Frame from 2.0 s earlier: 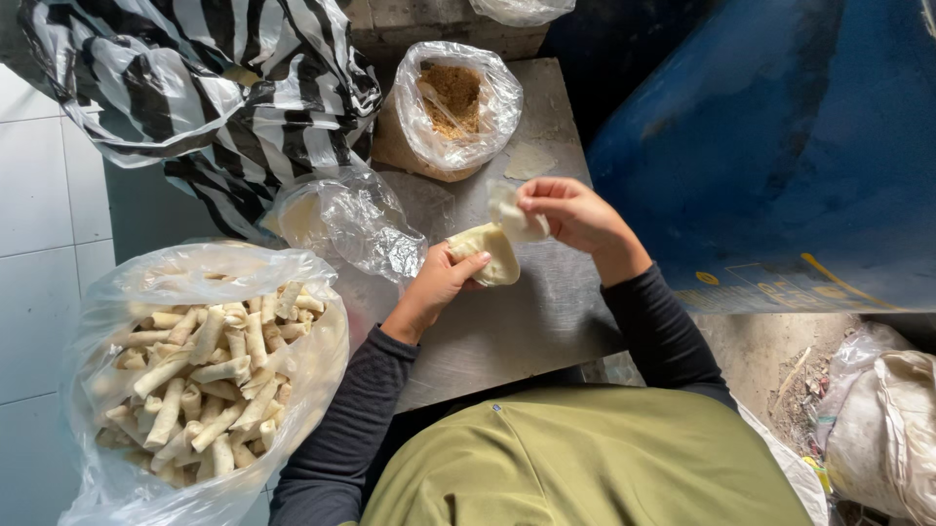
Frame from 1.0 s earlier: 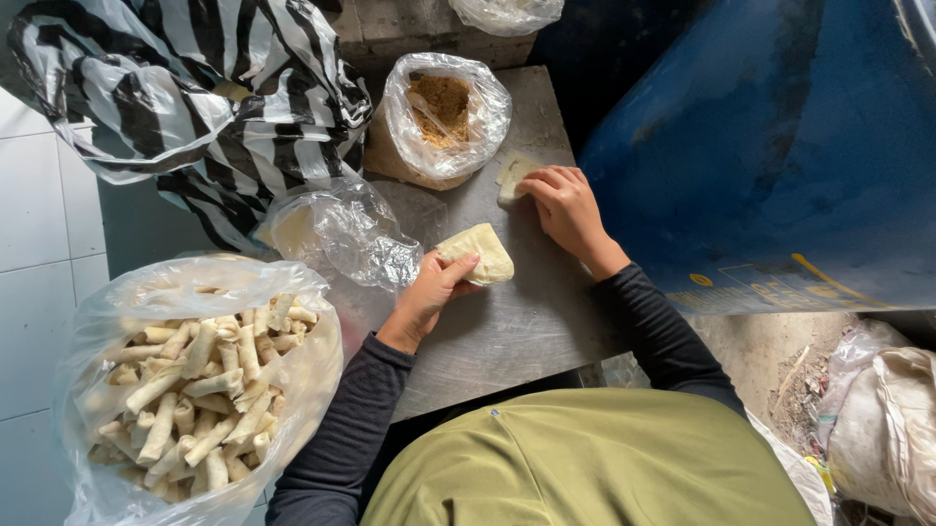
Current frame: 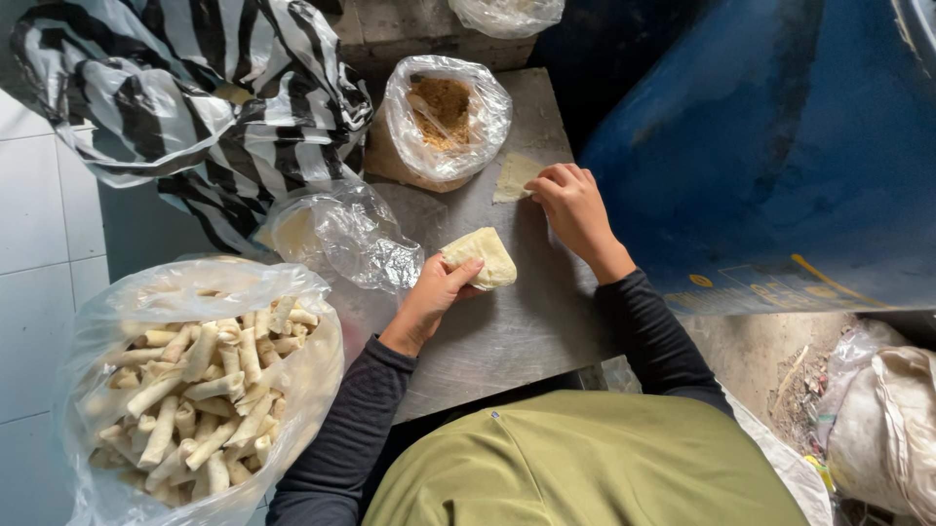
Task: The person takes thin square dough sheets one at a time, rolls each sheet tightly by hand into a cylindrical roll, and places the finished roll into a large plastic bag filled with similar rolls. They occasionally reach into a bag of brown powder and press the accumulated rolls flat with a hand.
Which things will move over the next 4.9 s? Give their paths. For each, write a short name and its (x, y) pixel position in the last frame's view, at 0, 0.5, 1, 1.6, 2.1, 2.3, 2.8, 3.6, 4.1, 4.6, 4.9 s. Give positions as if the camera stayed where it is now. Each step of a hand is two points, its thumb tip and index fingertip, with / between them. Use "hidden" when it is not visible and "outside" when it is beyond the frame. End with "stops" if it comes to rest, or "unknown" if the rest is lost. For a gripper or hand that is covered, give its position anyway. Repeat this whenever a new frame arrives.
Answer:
thin dough sheet: hidden hidden hidden hidden (510, 226) (525, 209) (513, 183) (512, 188) (526, 199) (493, 204) (512, 183)
right hand: (537, 196)/(530, 188) (544, 198)/(534, 191) (534, 197)/(531, 193) (490, 263)/(489, 253) (531, 206)/(514, 212) (540, 199)/(533, 200) (540, 197)/(528, 192) (530, 203)/(525, 194) (541, 187)/(538, 173) (495, 199)/(504, 194) (516, 162)/(513, 161)

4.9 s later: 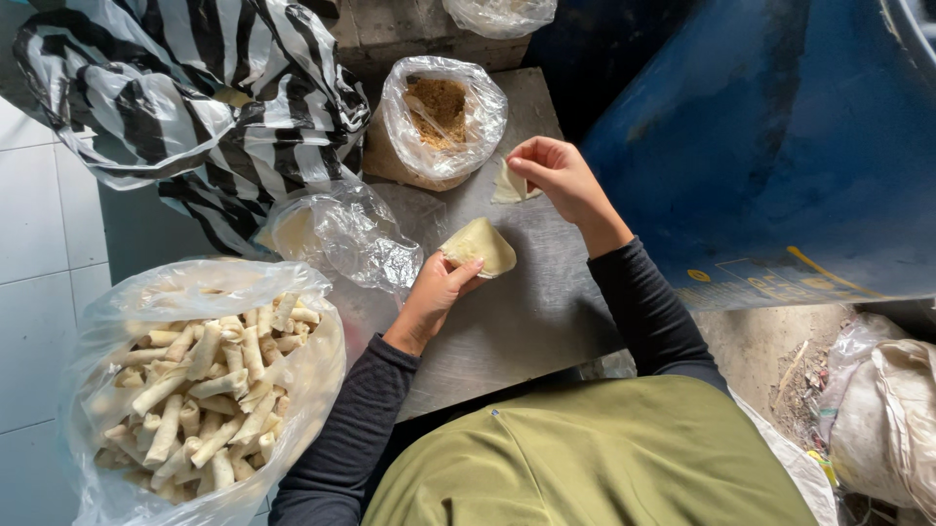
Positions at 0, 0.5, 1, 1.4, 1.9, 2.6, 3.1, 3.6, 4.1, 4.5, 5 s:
left hand: (480, 260)/(484, 243) (483, 261)/(486, 246) (483, 261)/(487, 246) (486, 260)/(488, 246) (485, 262)/(488, 247) (484, 265)/(488, 250) (484, 265)/(487, 250) (442, 235)/(486, 239) (485, 265)/(490, 250) (472, 253)/(479, 244) (472, 253)/(479, 243)
right hand: (513, 161)/(509, 161) (522, 164)/(525, 170) (522, 160)/(529, 162) (540, 145)/(538, 156) (503, 178)/(498, 172) (527, 167)/(531, 160) (523, 167)/(529, 160) (492, 279)/(490, 248) (499, 263)/(495, 256) (538, 183)/(528, 179) (538, 209)/(525, 200)

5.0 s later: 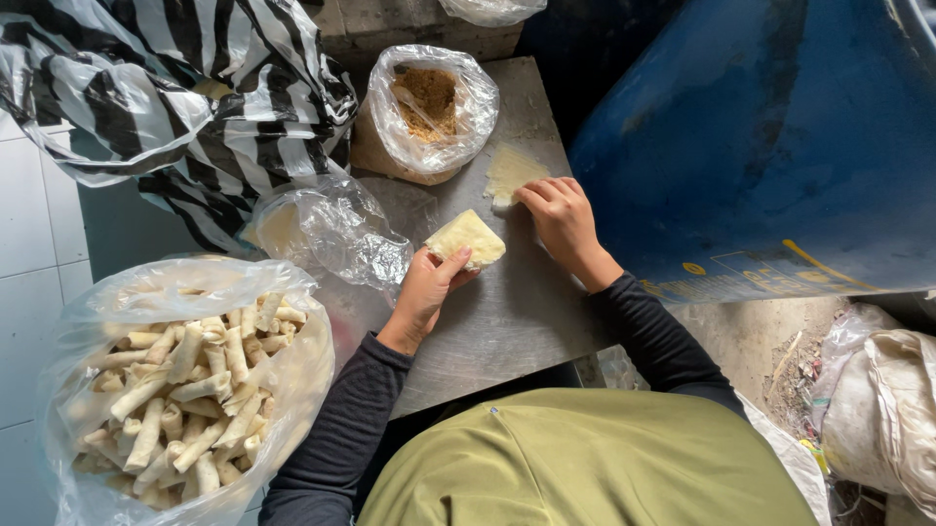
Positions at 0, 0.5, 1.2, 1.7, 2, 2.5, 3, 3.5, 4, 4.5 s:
thin dough sheet: hidden hidden (536, 165) (509, 187) (509, 189) (516, 187) (516, 187) hidden hidden hidden
thin dough sheet: hidden hidden hidden hidden hidden (485, 238) (539, 153) (511, 192) (520, 189) (520, 189)
left hand: (465, 247)/(472, 237) (440, 231)/(484, 235) (460, 244)/(471, 239) (453, 240)/(466, 235) (440, 231)/(469, 232) (474, 249)/(483, 235) (460, 241)/(470, 239) (457, 240)/(469, 236) (485, 258)/(489, 239) (480, 257)/(486, 243)
right hand: (532, 202)/(519, 193) (486, 263)/(481, 243) (543, 172)/(535, 160) (535, 203)/(522, 199) (522, 210)/(513, 200) (489, 237)/(483, 232) (542, 176)/(538, 168) (537, 214)/(521, 205) (484, 256)/(482, 246) (500, 246)/(495, 239)

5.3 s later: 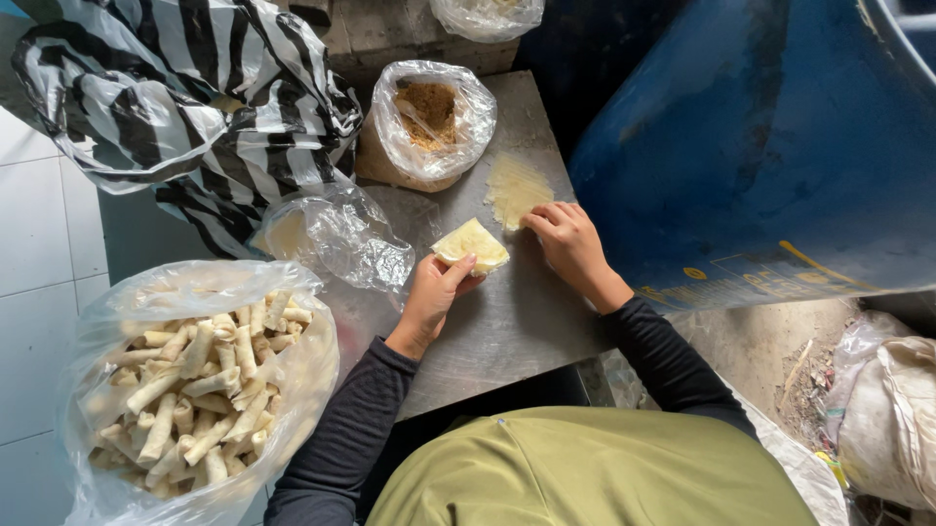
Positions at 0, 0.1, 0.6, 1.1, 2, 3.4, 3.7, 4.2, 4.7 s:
left hand: (471, 255)/(480, 247) (471, 255)/(480, 247) (478, 260)/(487, 250) (460, 245)/(476, 246) (446, 240)/(489, 246) (458, 246)/(475, 247) (450, 241)/(480, 245) (493, 271)/(494, 258) (488, 271)/(493, 255)
right hand: (541, 228)/(526, 220) (540, 230)/(525, 221) (487, 259)/(484, 252) (543, 219)/(531, 212) (491, 275)/(490, 259) (548, 242)/(530, 237) (525, 254)/(519, 231) (502, 263)/(492, 257) (501, 242)/(496, 242)

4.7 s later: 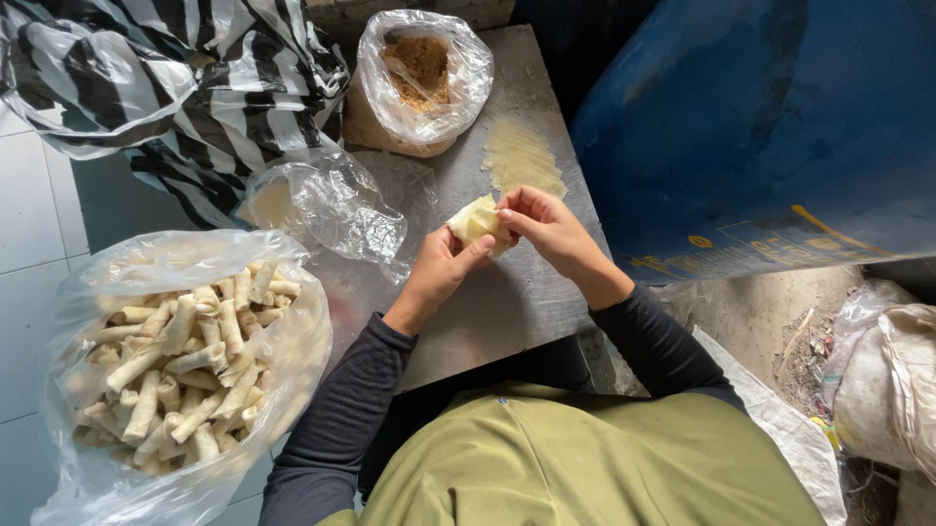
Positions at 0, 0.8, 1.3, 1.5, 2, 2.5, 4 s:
stack of thin dough sheets: (478, 225) (459, 214) (470, 217) (481, 222) (479, 224) (470, 227) (485, 248)
thin dough sheet: (493, 224) (522, 197) (527, 202) (531, 187) (531, 187) hidden hidden
left hand: (487, 242)/(491, 226) (443, 215)/(465, 213) (456, 218)/(478, 215) (465, 225)/(491, 218) (491, 241)/(497, 224) (461, 219)/(478, 222) (488, 246)/(494, 236)
right hand: (500, 212)/(495, 212) (538, 211)/(526, 200) (529, 229)/(524, 211) (503, 254)/(502, 227) (496, 235)/(493, 226) (546, 182)/(538, 179) (540, 220)/(532, 215)

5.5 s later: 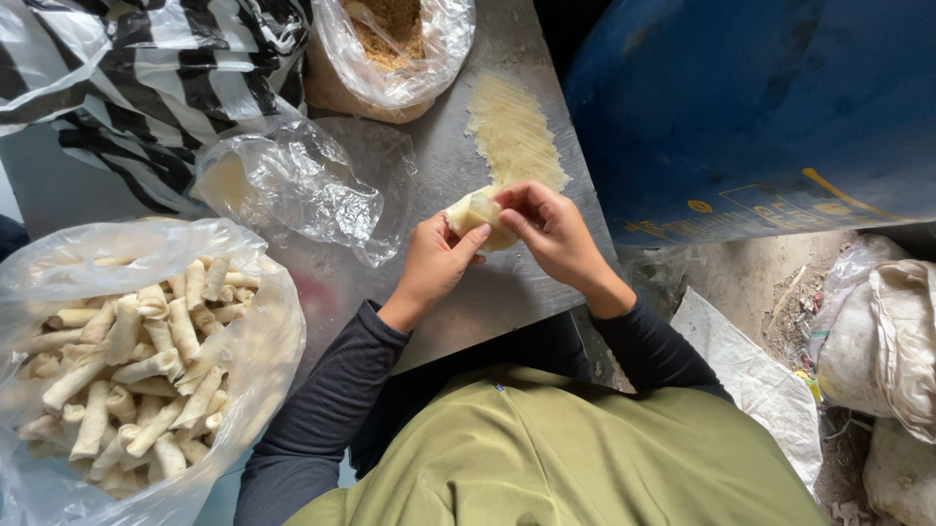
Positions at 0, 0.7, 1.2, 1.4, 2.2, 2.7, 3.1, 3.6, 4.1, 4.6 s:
stack of thin dough sheets: (477, 218) (454, 193) (463, 196) (482, 200) (477, 213) (459, 193) (474, 198) (484, 209) (470, 199) (468, 197)
thin dough sheet: (490, 213) (527, 189) (526, 186) (530, 175) (530, 175) hidden hidden hidden hidden hidden
thin dough sheet: hidden hidden hidden hidden hidden hidden hidden hidden (570, 147) (534, 204)
left hand: (486, 225)/(488, 212) (441, 196)/(460, 193) (450, 198)/(468, 193) (471, 212)/(485, 196) (477, 219)/(485, 209) (447, 200)/(463, 192) (450, 200)/(475, 194) (495, 232)/(499, 210) (463, 208)/(473, 197) (462, 208)/(471, 198)
right hand: (499, 221)/(498, 207) (542, 200)/(529, 191) (535, 204)/(526, 191) (514, 228)/(519, 196) (496, 221)/(490, 214) (548, 203)/(535, 196) (532, 225)/(530, 209) (505, 223)/(495, 219) (572, 158)/(569, 148) (554, 223)/(539, 217)

